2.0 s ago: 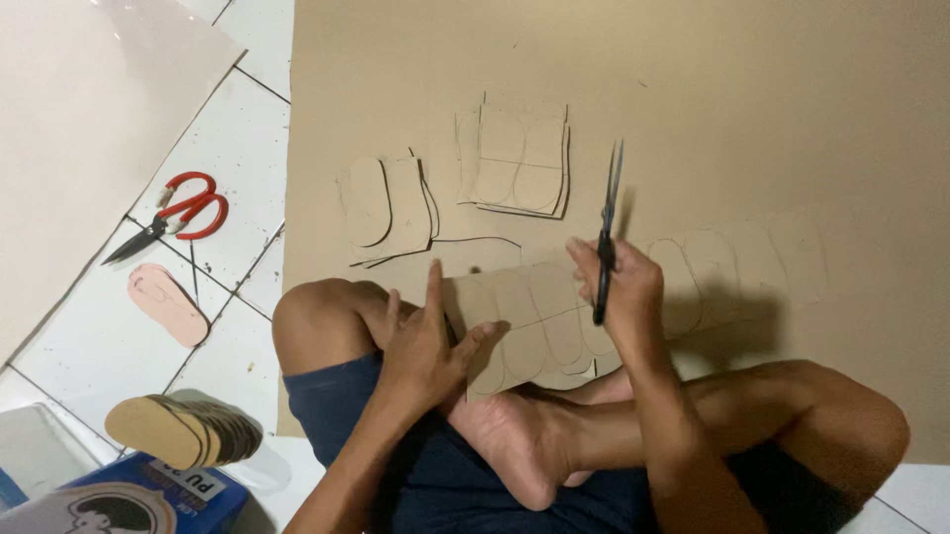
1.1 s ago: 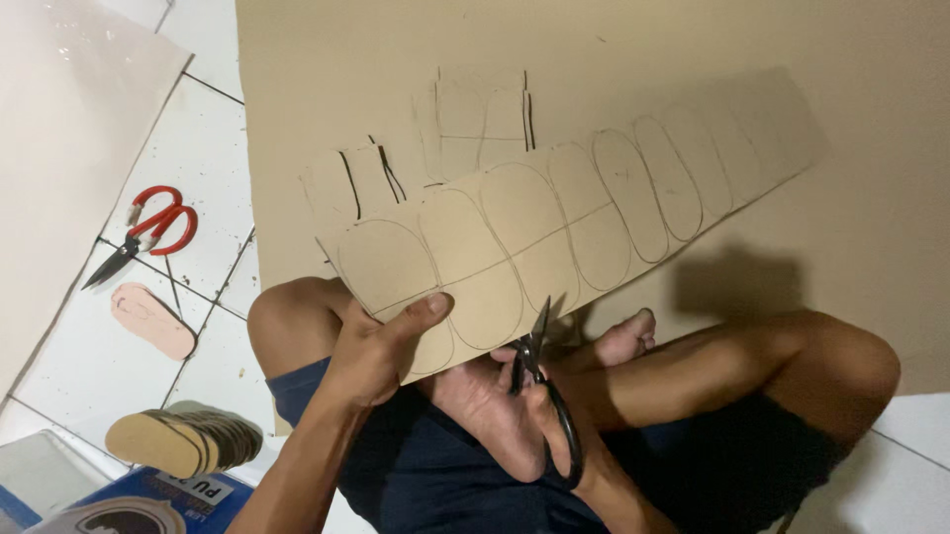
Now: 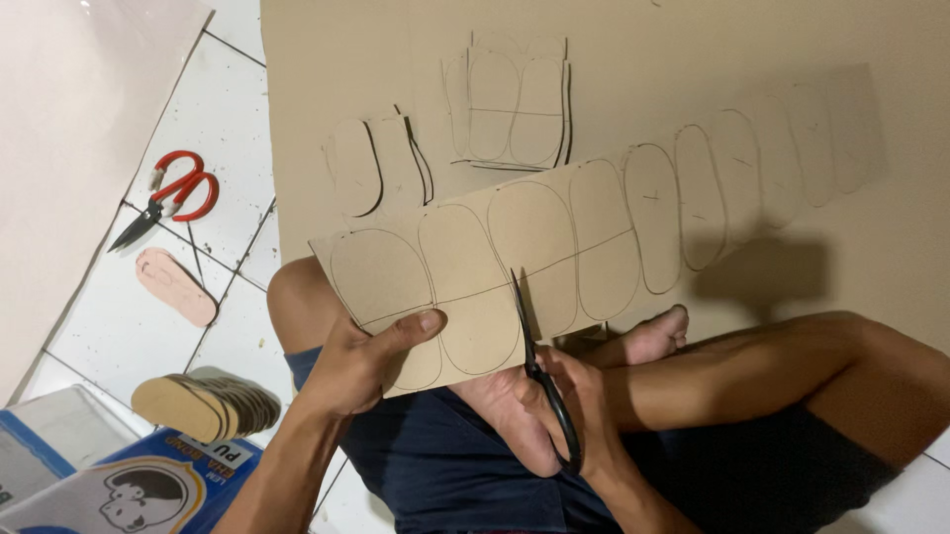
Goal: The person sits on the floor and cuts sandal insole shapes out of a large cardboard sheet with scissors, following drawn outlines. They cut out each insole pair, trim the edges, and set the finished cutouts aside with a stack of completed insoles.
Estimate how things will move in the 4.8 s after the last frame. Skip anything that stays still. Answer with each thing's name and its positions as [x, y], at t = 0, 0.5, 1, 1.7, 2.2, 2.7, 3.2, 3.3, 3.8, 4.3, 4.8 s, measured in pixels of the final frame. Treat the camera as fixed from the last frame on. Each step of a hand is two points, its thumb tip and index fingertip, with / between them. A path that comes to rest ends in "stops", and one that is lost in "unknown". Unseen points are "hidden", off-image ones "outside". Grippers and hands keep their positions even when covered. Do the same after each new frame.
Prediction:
black scissors: [539, 374] [539, 378] [541, 374] [539, 373] [514, 337] [596, 162] [610, 362] [605, 381] [564, 389] [556, 391] [548, 384]
cardboard strip with insole outlines: [594, 234] [598, 249] [594, 253] [594, 255] [669, 247] [669, 247] [689, 247] [664, 252] [577, 226] [573, 235] [571, 268]
cardboard insole-pair piece with center line: hidden hidden hidden hidden [420, 343] [500, 113] stops
left hand: [434, 320]/[434, 270] [424, 323]/[424, 270] [415, 321]/[429, 284] [423, 326]/[433, 287] [407, 335]/[420, 299] [428, 247]/[420, 237] [560, 287]/[565, 278] [541, 262]/[545, 255] [469, 282]/[478, 248] [445, 296]/[453, 260] [442, 318]/[447, 280]
right hand: [519, 388]/[521, 371] [513, 400]/[521, 391] [518, 383]/[532, 384] [519, 380]/[530, 397] [508, 345]/[512, 373] [560, 186]/[585, 205] [601, 372]/[580, 370] [605, 394]/[579, 397] [567, 401]/[524, 372] [537, 413]/[539, 391] [533, 399]/[533, 381]

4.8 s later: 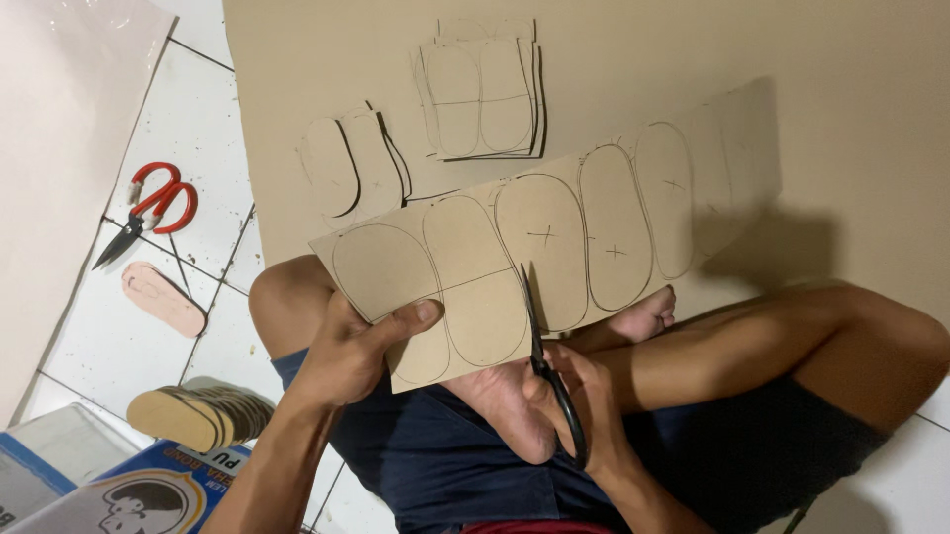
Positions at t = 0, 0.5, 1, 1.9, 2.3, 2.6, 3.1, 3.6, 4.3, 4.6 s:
black scissors: [542, 368] [544, 373] [540, 366] [534, 363] [524, 332] [556, 310] [602, 316] [627, 327] [582, 350] [583, 351]
cardboard strip with insole outlines: [552, 249] [577, 253] [572, 252] [580, 256] [646, 234] [646, 234] [635, 242] [699, 237] [573, 172] [574, 187]
cardboard insole-pair piece with center line: hidden hidden hidden hidden [416, 325] [421, 225] [457, 111] stops
left hand: [429, 309]/[433, 272] [420, 313]/[424, 274] [414, 310]/[426, 279] [422, 315]/[430, 283] [420, 320]/[432, 287] [384, 179]/[414, 171] [515, 255]/[517, 230] [593, 279]/[600, 274] [464, 256]/[458, 208] [457, 274]/[456, 226]
right hand: [527, 383]/[528, 366] [519, 401]/[531, 393] [520, 381]/[522, 365] [517, 373]/[519, 369] [508, 342]/[507, 344] [539, 317]/[532, 337] [581, 317]/[569, 331] [610, 334]/[590, 335] [581, 371]/[540, 329] [575, 373]/[548, 322]

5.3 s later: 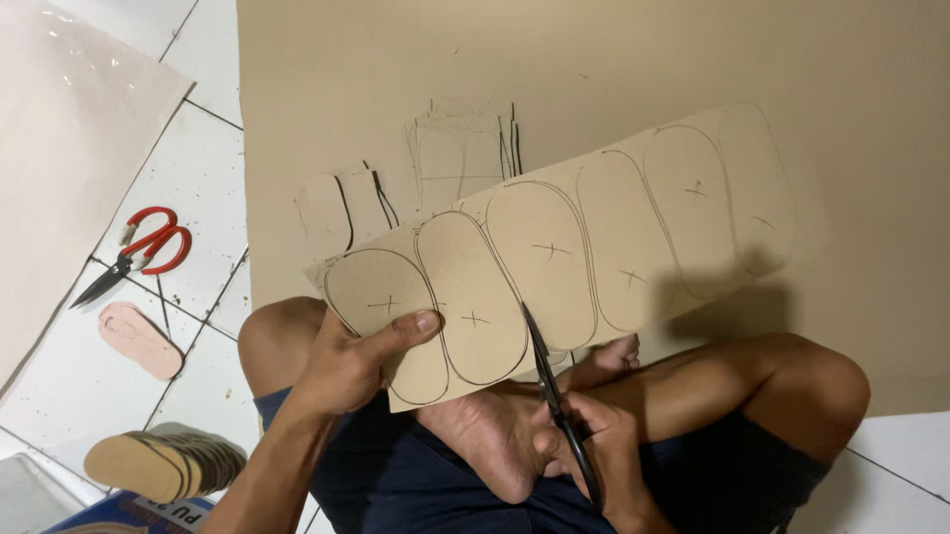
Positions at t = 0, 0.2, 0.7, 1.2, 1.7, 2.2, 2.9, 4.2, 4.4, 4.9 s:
black scissors: [555, 406] [552, 407] [550, 398] [551, 405] [550, 406] [546, 406] [526, 372] [578, 380] [565, 377] [567, 391]
cardboard strip with insole outlines: [564, 252] [587, 260] [593, 278] [544, 307] [570, 306] [538, 315] [589, 301] [513, 188] [523, 241] [534, 241]
cardboard insole-pair piece with X marks: hidden hidden hidden hidden hidden hidden [447, 365] [468, 141] stops
left hand: [427, 320]/[426, 277] [429, 332]/[418, 286] [433, 339]/[433, 295] [429, 337]/[434, 312] [443, 343]/[450, 314] [444, 344]/[452, 310] [436, 356]/[443, 325] [418, 250]/[418, 218] [429, 289]/[433, 252] [451, 317]/[449, 273]
right hand: [534, 435]/[539, 423] [528, 432]/[535, 409] [526, 432]/[533, 409] [525, 421]/[532, 410] [527, 408]/[529, 410] [521, 418]/[531, 428] [515, 376]/[516, 392] [576, 401]/[549, 380] [560, 398]/[530, 366] [554, 410]/[538, 366]

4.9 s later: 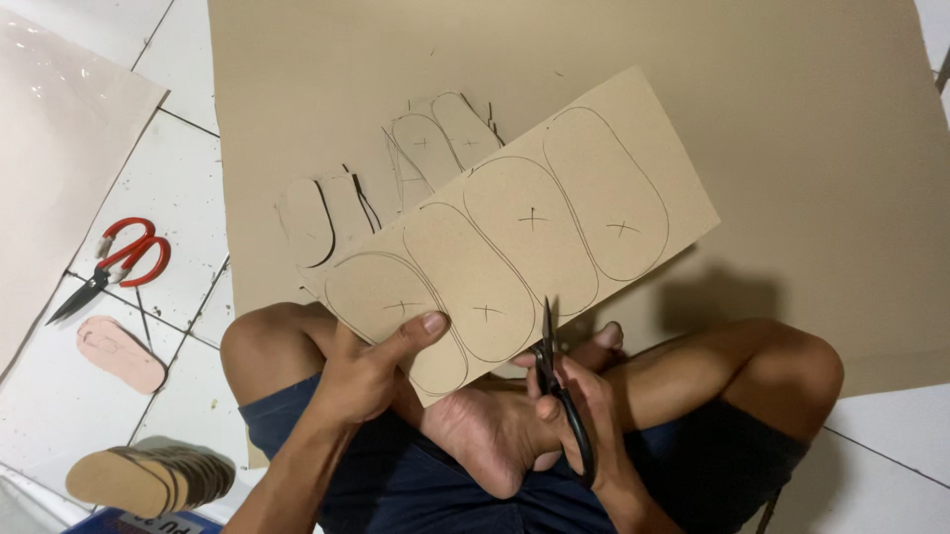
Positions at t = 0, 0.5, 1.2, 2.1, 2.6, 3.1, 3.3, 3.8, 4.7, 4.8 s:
black scissors: [554, 386] [554, 399] [561, 400] [559, 402] [569, 374] [608, 316] [622, 305] [550, 363] [556, 400] [562, 398]
cardboard strip with insole outlines: [517, 240] [523, 254] [550, 293] [540, 320] [561, 294] [561, 294] [561, 294] [429, 198] [439, 297] [458, 313]
cardboard insole-pair piece with X marks: hidden hidden hidden hidden [476, 365] [443, 178] [443, 168] stops
left hand: [437, 317]/[433, 274] [422, 321]/[423, 288] [426, 340]/[428, 293] [445, 350]/[448, 310] [463, 357]/[474, 316] [384, 171]/[376, 160] [502, 264]/[479, 249] [416, 257]/[416, 229] [428, 348]/[428, 309] [439, 355]/[446, 317]
right hand: [541, 405]/[524, 363] [531, 435]/[533, 411] [533, 430]/[544, 422] [530, 408]/[531, 401] [548, 379]/[539, 359] [591, 312]/[582, 329] [613, 300]/[591, 317] [546, 374]/[523, 366] [535, 434]/[538, 404] [533, 421]/[547, 404]

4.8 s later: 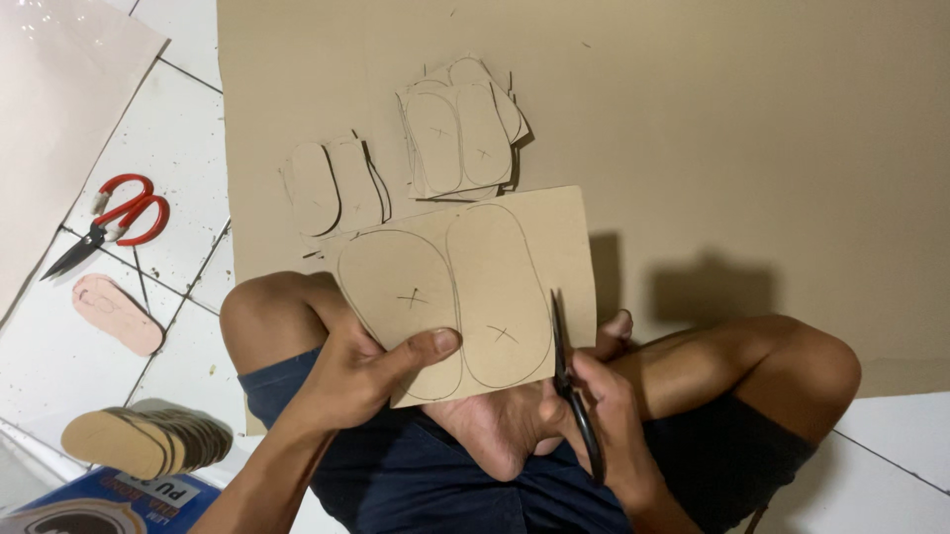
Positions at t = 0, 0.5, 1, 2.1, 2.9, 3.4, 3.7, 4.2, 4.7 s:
black scissors: [567, 386] [567, 386] [570, 377] [612, 308] [566, 280] [551, 260] [558, 294] [593, 273] [552, 145]
cardboard strip with insole outlines: [468, 294] [459, 295] [476, 320] [485, 178] [482, 156] [484, 162] [402, 107] [471, 140] [454, 157]
narrow cardboard offcut: hidden hidden [577, 277] [583, 250] [583, 250] [583, 250] [583, 250] hidden hidden
left hand: [445, 336]/[453, 297] [431, 323]/[439, 291] [453, 334]/[466, 310] [444, 160]/[397, 139] [413, 168]/[408, 158] [472, 198]/[454, 196] [425, 187]/[409, 171] [473, 181]/[473, 191] [469, 155]/[411, 114]
right hand: [537, 408]/[550, 391] [547, 410]/[543, 404] [543, 386]/[539, 364] [594, 305]/[583, 317] [524, 289]/[561, 268] [524, 258]/[532, 278] [545, 289]/[542, 309] [589, 264]/[574, 284] [512, 146]/[542, 138]

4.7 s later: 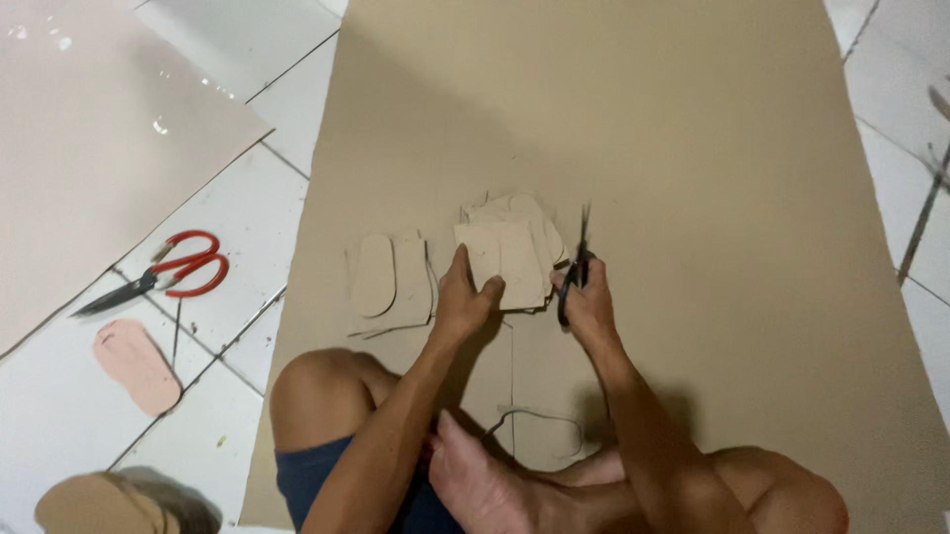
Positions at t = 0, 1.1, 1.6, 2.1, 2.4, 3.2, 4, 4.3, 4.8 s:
black scissors: [579, 267] [593, 301] [602, 297] [593, 293] [585, 293] [577, 300] [453, 276] [407, 314] [480, 333]
cardboard strip with insole outlines: [500, 264] [538, 310] [535, 292] [527, 291] [521, 290] hidden hidden hidden hidden
large stack of outlined cardboard pieces: [509, 255] [541, 295] [532, 284] [526, 284] [523, 283] [511, 290] [384, 266] stops
small stack of cardboard pieces: [404, 282] [404, 282] [404, 282] [399, 283] [407, 281] [506, 297] [381, 270] stops
single cardboard insole cutout: [374, 274] [374, 274] [374, 274] [346, 258] [375, 277] [446, 279] [405, 313] [355, 364] [431, 362]
stack of finished brown insoles: [122, 507] [122, 507] [122, 507] [122, 507] [122, 507] [122, 507] [122, 507] [149, 498] [158, 482]
left hand: [512, 265]/[462, 223] [535, 310]/[521, 280] [491, 257]/[443, 224] [388, 259]/[329, 249] [393, 273]/[355, 263] [443, 277]/[420, 253] [406, 316]/[388, 300] [238, 480]/[231, 493] [186, 448]/[189, 458]
right hand: [546, 263]/[568, 260] [548, 298]/[570, 271] [555, 297]/[563, 276] [545, 287]/[561, 270] [537, 284]/[556, 275] [524, 290]/[543, 281] [434, 299]/[439, 294] [392, 350]/[391, 339] [457, 361]/[459, 351]

